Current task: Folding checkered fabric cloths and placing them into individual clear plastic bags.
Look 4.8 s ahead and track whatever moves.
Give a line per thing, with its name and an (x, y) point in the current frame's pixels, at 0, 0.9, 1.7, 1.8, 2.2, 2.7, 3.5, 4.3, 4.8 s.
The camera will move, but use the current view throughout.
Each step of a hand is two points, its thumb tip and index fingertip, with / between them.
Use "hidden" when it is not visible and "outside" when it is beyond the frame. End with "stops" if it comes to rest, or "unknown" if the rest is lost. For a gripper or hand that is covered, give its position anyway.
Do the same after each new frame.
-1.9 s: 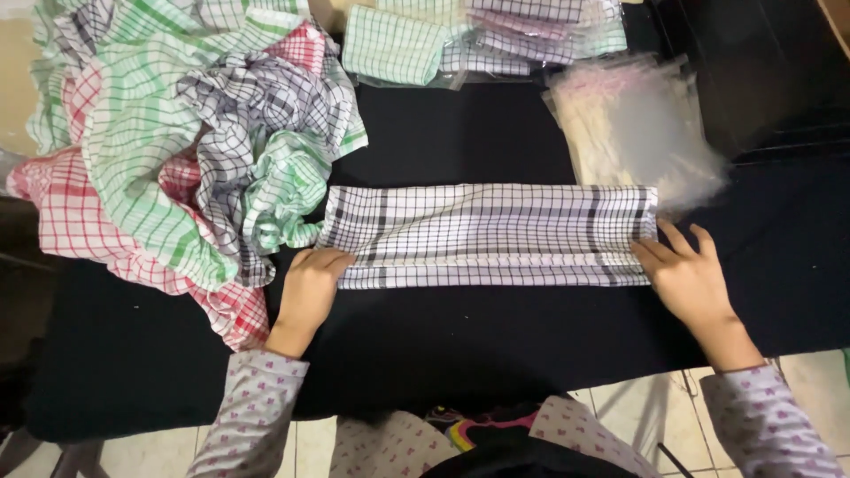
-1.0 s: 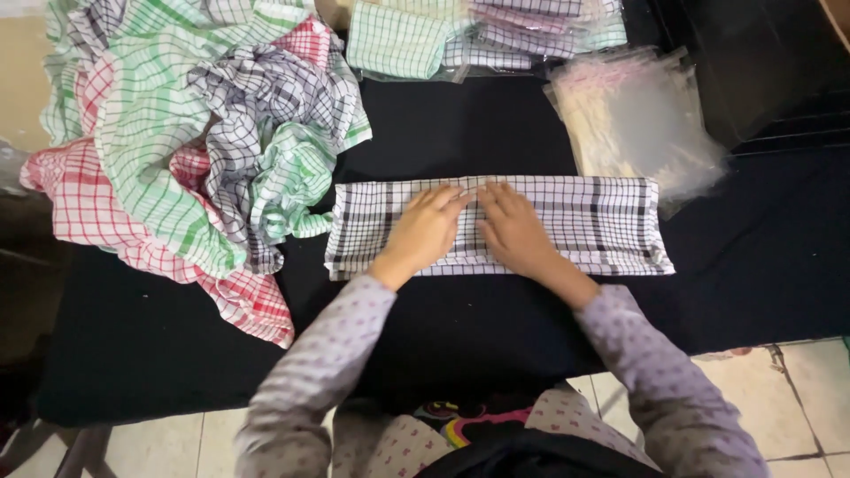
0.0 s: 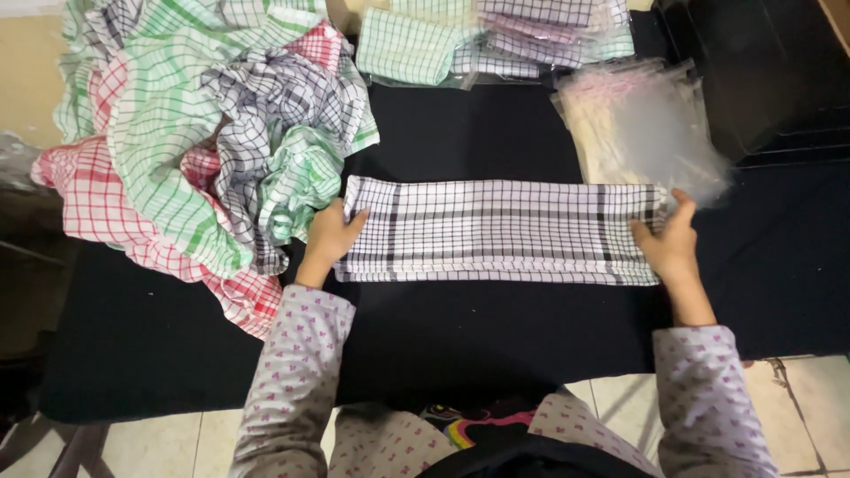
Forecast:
black-and-white checkered cloth: (502, 232) (513, 215) (500, 220) (501, 221) (504, 218) (538, 212) (557, 221) stops
left hand: (366, 209)/(348, 219) (377, 248)/(357, 183) (364, 264)/(350, 194) (365, 264)/(350, 195) (369, 254)/(350, 182) (454, 231)/(434, 142) (475, 248)/(472, 202) (491, 268)/(475, 202) (477, 233)/(458, 203)
right hand: (636, 223)/(674, 193) (650, 204)/(662, 167) (573, 210)/(592, 180) (590, 204)/(610, 177) (499, 188)/(468, 180) (489, 171)/(452, 174) (523, 197)/(535, 149) (465, 227)/(466, 197) (493, 207)/(507, 179)

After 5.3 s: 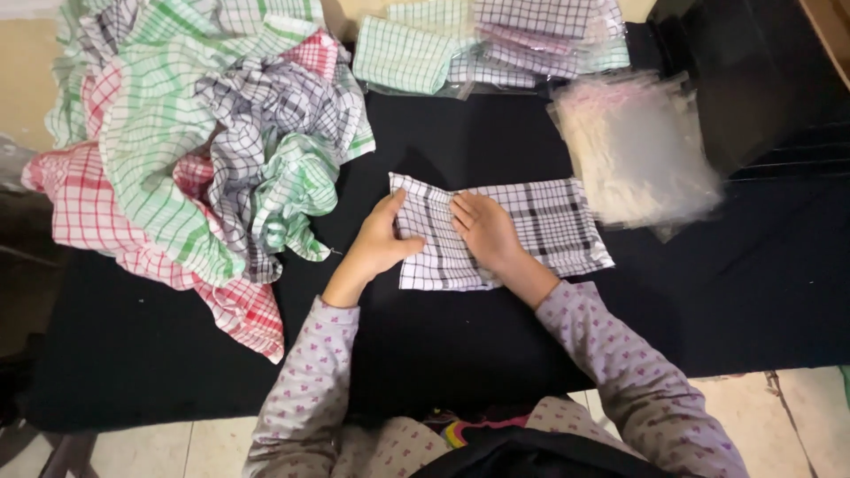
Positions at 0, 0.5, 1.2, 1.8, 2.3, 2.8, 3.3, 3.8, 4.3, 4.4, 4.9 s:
black-and-white checkered cloth: (502, 234) (523, 231) (519, 230) (525, 235) (524, 236) (527, 235) (518, 221) (532, 222) (526, 228) (526, 229) (533, 227)
left hand: (421, 244)/(401, 188) (500, 218)/(492, 168) (494, 260)/(474, 211) (497, 287)/(471, 212) (497, 292)/(466, 209) (481, 245)/(466, 209) (491, 228)/(485, 193) (523, 239)/(513, 205) (529, 256)/(507, 208) (533, 263)/(507, 208) (536, 280)/(503, 203)
right hand: (474, 196)/(459, 192) (519, 189)/(478, 193) (526, 178)/(535, 167) (473, 222)/(479, 190) (536, 212)/(548, 188) (492, 198)/(494, 176) (536, 176)/(501, 166) (554, 161)/(528, 176) (522, 218)/(517, 188) (523, 219)/(519, 189) (610, 180)/(622, 155)

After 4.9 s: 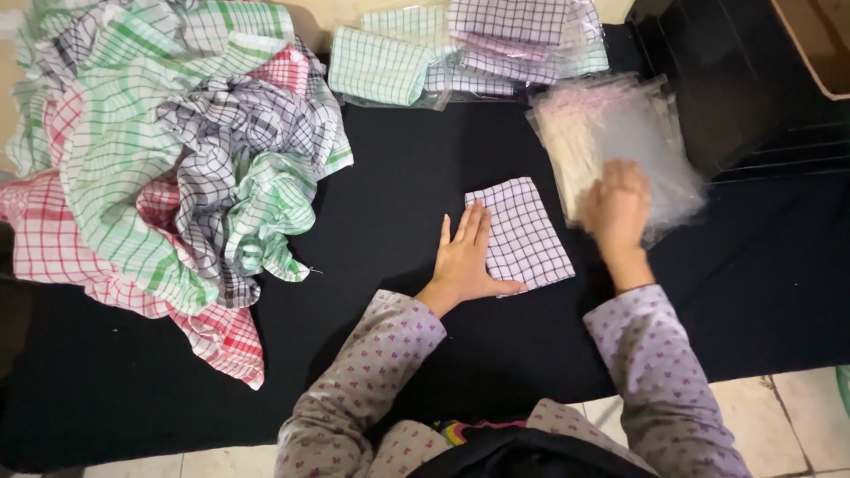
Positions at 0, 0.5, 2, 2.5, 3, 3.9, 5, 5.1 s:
black-and-white checkered cloth: (518, 236) (521, 237) (519, 241) (507, 237) (495, 232) (495, 231) (488, 233) (485, 230)
clear plastic bag: (624, 153) (625, 153) (415, 152) (399, 150) (410, 141) (436, 140) (467, 130) (460, 131)
left hand: (523, 291)/(488, 212) (525, 290)/(491, 213) (423, 188)/(421, 177) (410, 181)/(407, 169) (439, 189)/(436, 177) (431, 179)/(447, 171) (477, 217)/(477, 206) (471, 208)/(473, 201)
right hand: (596, 184)/(608, 159) (625, 189)/(625, 186) (516, 212)/(549, 188) (513, 211)/(521, 180) (509, 214)/(514, 173) (514, 206)/(515, 177) (523, 191)/(522, 191) (526, 188)/(518, 191)

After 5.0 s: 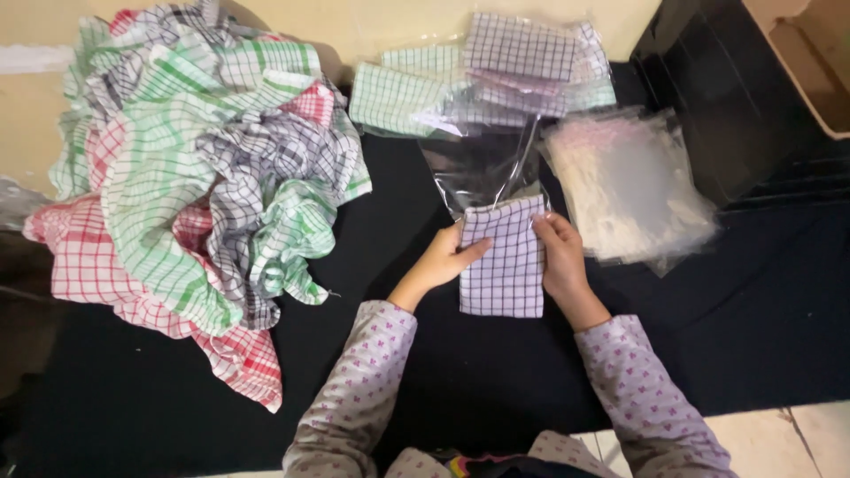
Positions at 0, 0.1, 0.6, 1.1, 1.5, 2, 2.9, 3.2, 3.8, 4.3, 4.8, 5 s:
black-and-white checkered cloth: (503, 258) (499, 254) (471, 207) (486, 212) (480, 224) (472, 228) (461, 246) (459, 246) (449, 197) (548, 167) (552, 33) (547, 36)
clear plastic bag: (483, 159) (476, 160) (429, 135) (428, 169) (444, 201) (468, 226) (471, 246) (469, 246) (458, 194) (562, 162) (557, 31) (551, 36)
left hand: (494, 242)/(493, 231) (487, 233)/(489, 226) (441, 196)/(443, 180) (470, 213)/(472, 206) (456, 218)/(467, 226) (500, 251)/(508, 260) (453, 247)/(457, 215) (438, 236)/(425, 198) (423, 201)/(397, 188) (432, 214)/(417, 199) (434, 225)/(420, 205) (431, 226)/(418, 206)
right hand: (536, 217)/(535, 217) (540, 214)/(531, 217) (511, 240)/(493, 223) (519, 222)/(514, 222) (517, 227)/(510, 233) (516, 239)/(517, 235) (472, 258)/(484, 220) (492, 256)/(484, 220) (524, 218)/(564, 208) (576, 175)/(597, 160) (561, 58)/(603, 54) (546, 112)/(579, 88)

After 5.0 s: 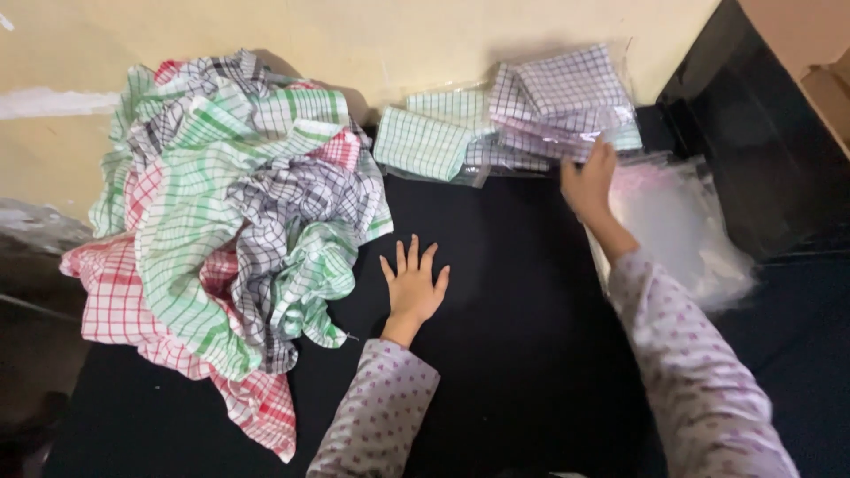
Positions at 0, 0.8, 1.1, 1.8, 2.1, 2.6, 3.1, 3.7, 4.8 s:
green-and-white checkered cloth: (313, 280) (313, 280) (321, 281) (468, 280) (479, 283) (469, 284) (481, 282) (492, 295) (490, 245)
left hand: (447, 268)/(434, 246) (314, 244)/(310, 220) (315, 257)/(305, 221) (304, 265)/(292, 229) (367, 252)/(340, 239) (406, 250)/(389, 229) (404, 260)/(398, 257) (377, 234)/(378, 229) (446, 251)/(440, 222)
right hand: (565, 157)/(599, 134) (407, 313)/(389, 295) (342, 290)/(334, 286) (627, 316)/(627, 324) (641, 296)/(621, 295) (465, 241)/(471, 228) (546, 218)/(539, 207) (574, 266)/(562, 245) (575, 210)/(583, 191)

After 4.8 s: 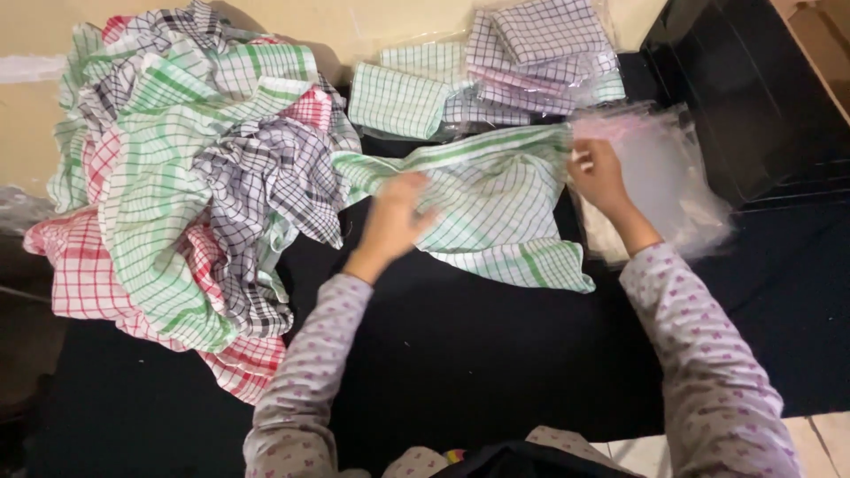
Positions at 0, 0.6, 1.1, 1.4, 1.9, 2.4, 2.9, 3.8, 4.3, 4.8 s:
green-and-white checkered cloth: (481, 202) (481, 206) (470, 224) (467, 234) (481, 246) (491, 237) (506, 278) (489, 259) (490, 255) (496, 259)
left hand: (436, 209)/(429, 179) (486, 277)/(485, 276) (394, 287)/(395, 293) (344, 302)/(337, 304) (375, 333)/(365, 304) (341, 284)/(344, 276) (332, 359)/(353, 325) (368, 159)/(361, 155) (383, 177)/(380, 154) (409, 407)/(425, 346)
right hand: (566, 162)/(574, 142) (545, 222)/(547, 215) (542, 199)/(548, 183) (613, 201)/(612, 198) (592, 253)/(599, 226) (654, 236)/(657, 204) (658, 288)/(646, 274) (608, 125)/(601, 119) (576, 157)/(580, 125) (545, 409)/(523, 349)

